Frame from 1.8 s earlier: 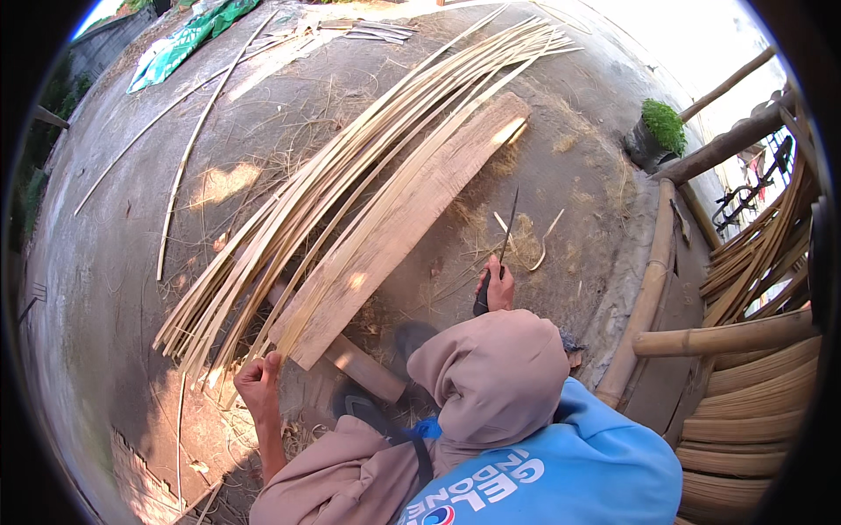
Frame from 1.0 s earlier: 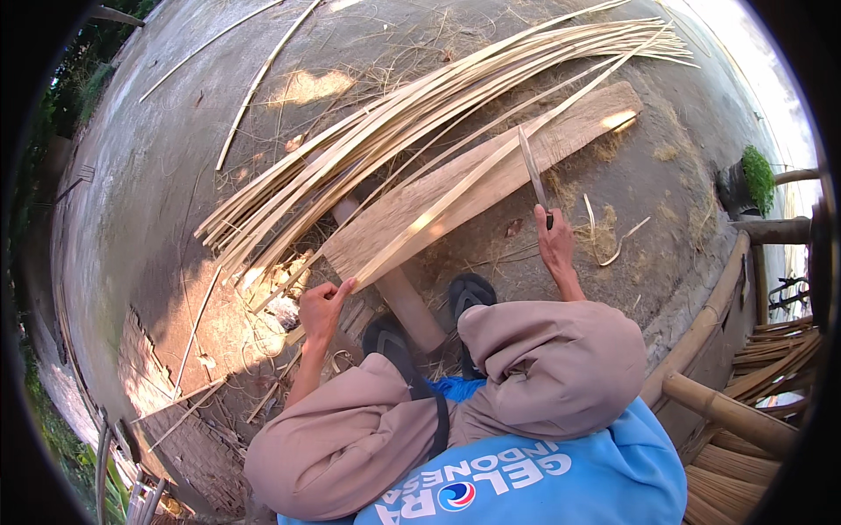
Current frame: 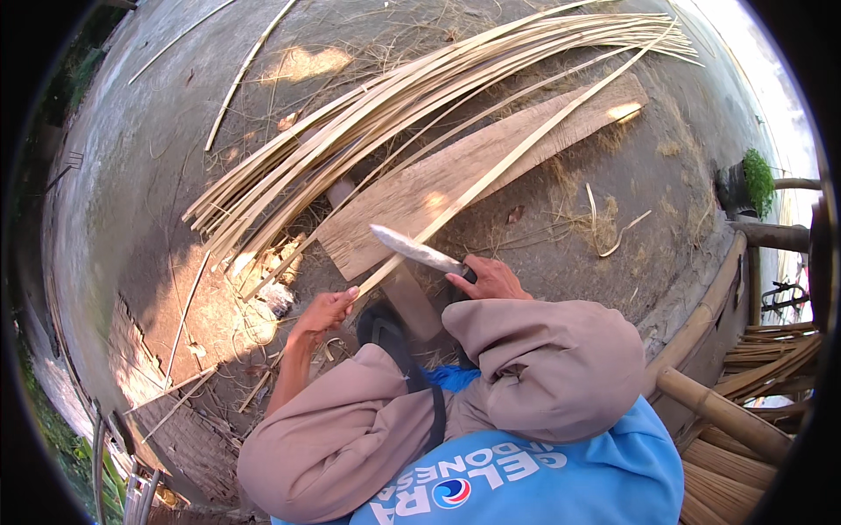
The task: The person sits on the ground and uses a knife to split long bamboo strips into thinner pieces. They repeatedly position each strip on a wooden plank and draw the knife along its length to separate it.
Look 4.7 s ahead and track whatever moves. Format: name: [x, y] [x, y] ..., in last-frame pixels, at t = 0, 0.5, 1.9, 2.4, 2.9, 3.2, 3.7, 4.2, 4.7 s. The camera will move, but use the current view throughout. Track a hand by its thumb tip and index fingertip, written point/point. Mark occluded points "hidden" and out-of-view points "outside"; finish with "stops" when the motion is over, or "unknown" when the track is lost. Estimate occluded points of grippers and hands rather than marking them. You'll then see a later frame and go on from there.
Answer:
large knife with black handle: [428, 256] [487, 206] [535, 158] [560, 158] [468, 196] [598, 155] [489, 190] [545, 166] [432, 245]
long bamboo strip with one dark side: [498, 171] [497, 171] [478, 186] [478, 184] [482, 177] [473, 186] [474, 188] [499, 172] [505, 170]
left hand: [354, 289]/[345, 314] [339, 297]/[328, 320] [303, 344]/[298, 357] [285, 346]/[282, 364] [293, 332]/[288, 353] [277, 350]/[273, 370] [285, 344]/[281, 365] [346, 293]/[342, 314] [376, 280]/[374, 300]
right hand: [456, 272]/[477, 269] [487, 232]/[504, 240] [535, 178]/[545, 199] [552, 167]/[550, 198] [500, 202]/[518, 214] [591, 159]/[587, 189] [521, 198]/[536, 210] [543, 174]/[553, 197] [463, 259]/[484, 259]

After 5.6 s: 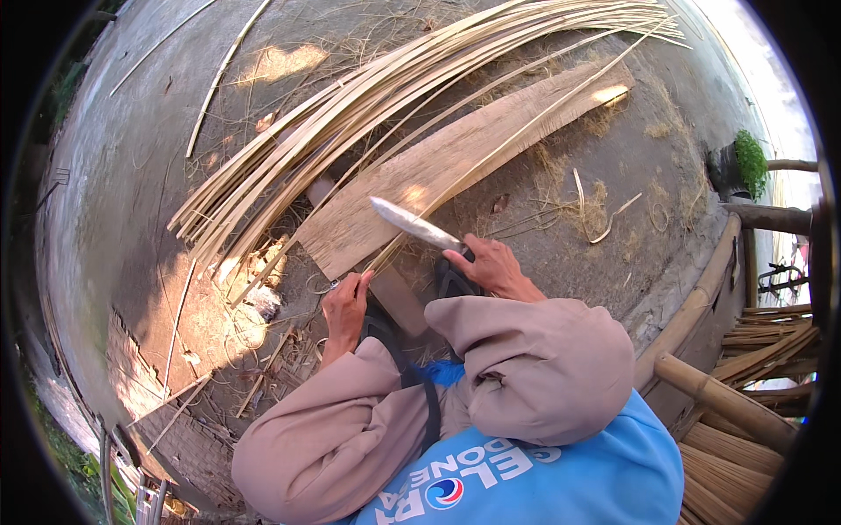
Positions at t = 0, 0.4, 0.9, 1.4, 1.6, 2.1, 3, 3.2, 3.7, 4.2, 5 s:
large knife with black handle: [424, 231] [417, 253] [410, 264] [477, 191] [535, 163] [449, 211] [443, 196] [565, 141] [532, 159] [468, 194] [423, 231]
long bamboo strip with one dark side: [493, 155] [494, 154] [494, 156] [495, 158] [506, 151] [493, 154] [487, 147] [485, 161] [469, 169] [471, 150] [479, 132]
left hand: [368, 277]/[360, 285] [368, 274]/[361, 282] [363, 265]/[364, 285] [368, 265]/[367, 289] [359, 262]/[359, 286] [364, 279]/[356, 290] [351, 282]/[347, 291] [326, 308]/[320, 314] [305, 322]/[306, 340] [297, 236]/[286, 237] [496, 134]/[483, 132]
right hand: [457, 244]/[479, 243] [480, 220]/[498, 234] [449, 263]/[466, 260] [493, 222]/[511, 225] [514, 183]/[523, 203] [472, 232]/[489, 242] [472, 210]/[493, 214] [559, 156]/[567, 177] [536, 167]/[539, 186] [481, 226]/[501, 227] [448, 258]/[444, 265]

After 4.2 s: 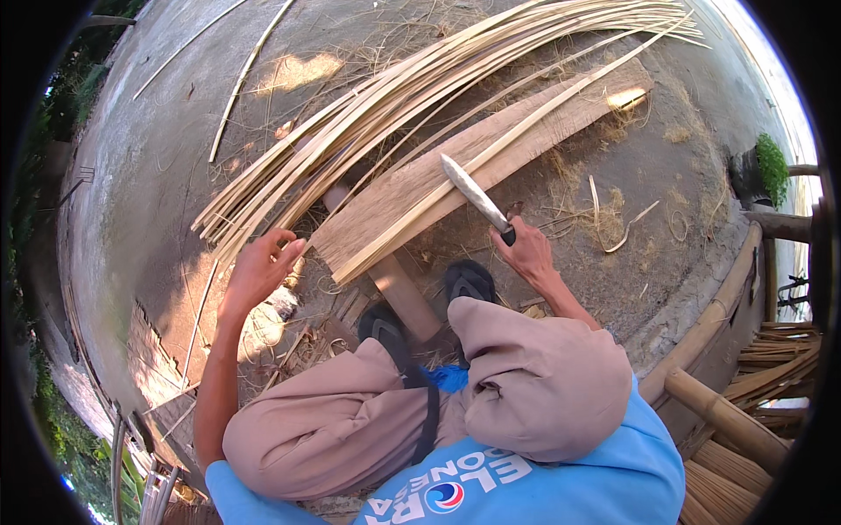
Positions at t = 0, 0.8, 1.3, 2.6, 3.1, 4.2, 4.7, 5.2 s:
large knife with black handle: [481, 201] [433, 238] [409, 256] [457, 209] [440, 226] [461, 203] [394, 266] [394, 267]
long bamboo strip with one dark side: [484, 156] [492, 138] [490, 143] [486, 147] stops
left hand: [307, 242]/[298, 243] [508, 140]/[496, 138] [513, 140]/[501, 138] [512, 139]/[505, 129] [513, 140]/[507, 130] [512, 133]/[504, 144] stops
right hand: [493, 234]/[514, 234] [456, 265]/[454, 273] [438, 272]/[439, 256] [443, 273]/[444, 262] [438, 281]/[440, 269] [461, 256]/[462, 242] [426, 285]/[430, 265] [421, 291]/[424, 274]

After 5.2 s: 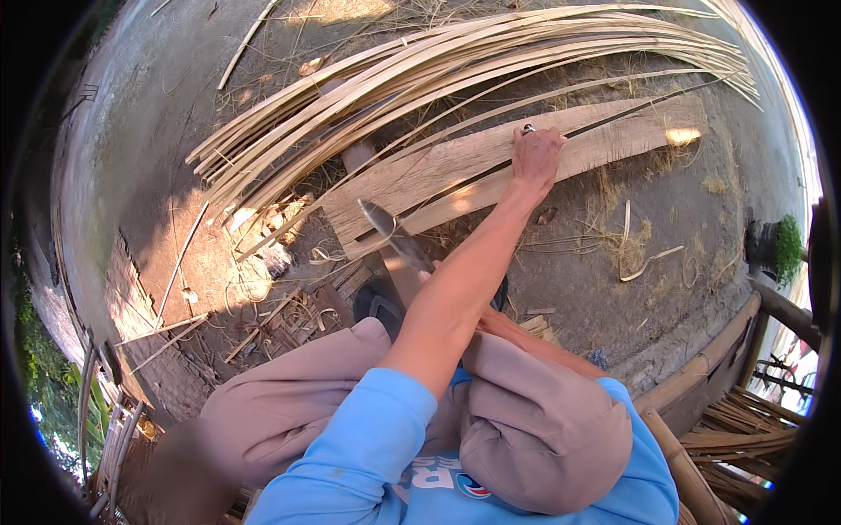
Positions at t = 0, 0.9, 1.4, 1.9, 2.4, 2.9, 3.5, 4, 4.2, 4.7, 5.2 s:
large knife with black handle: [406, 247] [488, 188] [465, 209] [455, 211] [464, 207] [496, 220] [487, 222] [530, 199] [483, 223] [450, 228] [583, 185]
long bamboo strip with one dark side: [536, 148] [527, 143] [523, 145] [529, 148] [549, 171] [553, 164] [549, 169] [555, 168] [531, 172] [527, 169] [516, 181]
left hand: [565, 139]/[552, 147] [542, 133]/[543, 125] [541, 133]/[543, 129] [557, 147]/[552, 131] [434, 185]/[403, 187] [398, 251]/[396, 270] [399, 258]/[390, 284] [393, 253]/[387, 279] [362, 271]/[356, 295] [362, 273]/[348, 281] [316, 299]/[307, 306]
right hand: [431, 280]/[437, 260] [481, 237]/[483, 229] [461, 268]/[461, 258] [436, 241]/[443, 242] [439, 234]/[443, 240] [482, 246]/[487, 246] [503, 258]/[516, 259] [519, 241]/[533, 248] [523, 234]/[539, 240] [481, 256]/[501, 257] [574, 215]/[582, 231]

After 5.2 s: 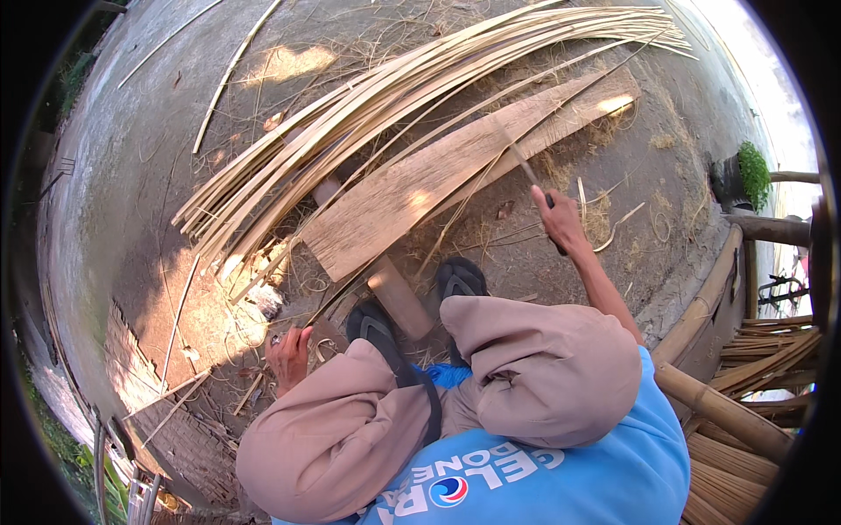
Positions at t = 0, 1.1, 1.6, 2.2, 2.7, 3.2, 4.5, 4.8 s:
large knife with black handle: [528, 172] [507, 157] [531, 150] [434, 233] [433, 227] [464, 198] [473, 188] [526, 167]
long bamboo strip with one dark side: [467, 182] [468, 171] [447, 186] [442, 184] [445, 190] [426, 212] [441, 192] [434, 210]
left hand: [311, 329]/[303, 337] [319, 327]/[319, 307] [313, 337]/[304, 324] [331, 305]/[322, 313] [322, 310]/[317, 294] [280, 350]/[277, 335] [346, 287]/[340, 303] [330, 297]/[324, 330]
right hand: [526, 199]/[540, 214] [510, 183]/[523, 198] [535, 161]/[545, 185] [469, 233]/[491, 239] [463, 238]/[481, 242] [499, 207]/[515, 220] [481, 215]/[497, 229] [513, 195]/[524, 213]

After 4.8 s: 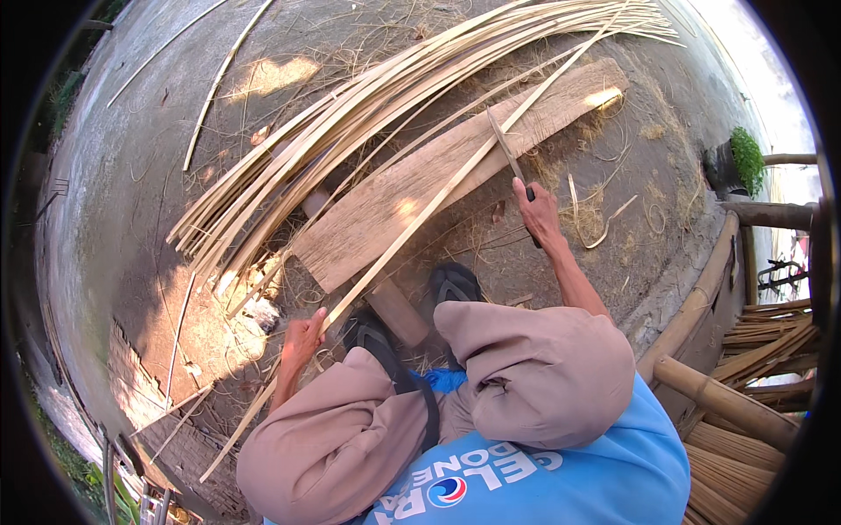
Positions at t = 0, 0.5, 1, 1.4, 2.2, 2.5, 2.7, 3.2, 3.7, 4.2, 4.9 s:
large knife with black handle: [514, 167] [529, 146] [550, 160] [459, 216] [526, 139] [485, 160] [398, 283] [491, 172] [568, 139] [472, 171] [429, 221]
long bamboo strip with one dark side: [423, 217] [425, 217] [440, 209] [440, 211] [406, 227] [423, 211] [427, 200] [415, 217] [394, 253] [432, 195] [402, 237]
left hand: [325, 308]/[321, 341] [325, 315]/[315, 347] [345, 301]/[334, 332] [350, 313]/[348, 327] [291, 366]/[292, 380] [341, 322]/[334, 310] [352, 305]/[346, 293] [341, 319]/[338, 309] [303, 372]/[300, 360] [349, 304]/[356, 310] [309, 358]/[317, 369]
right hand: [501, 196]/[514, 213] [525, 162]/[535, 184] [529, 176]/[538, 199] [477, 242]/[497, 248] [531, 155]/[542, 178] [495, 182]/[508, 201] [439, 267]/[457, 268] [496, 199]/[508, 216] [556, 142]/[561, 169] [477, 212]/[494, 222] [469, 210]/[488, 213]

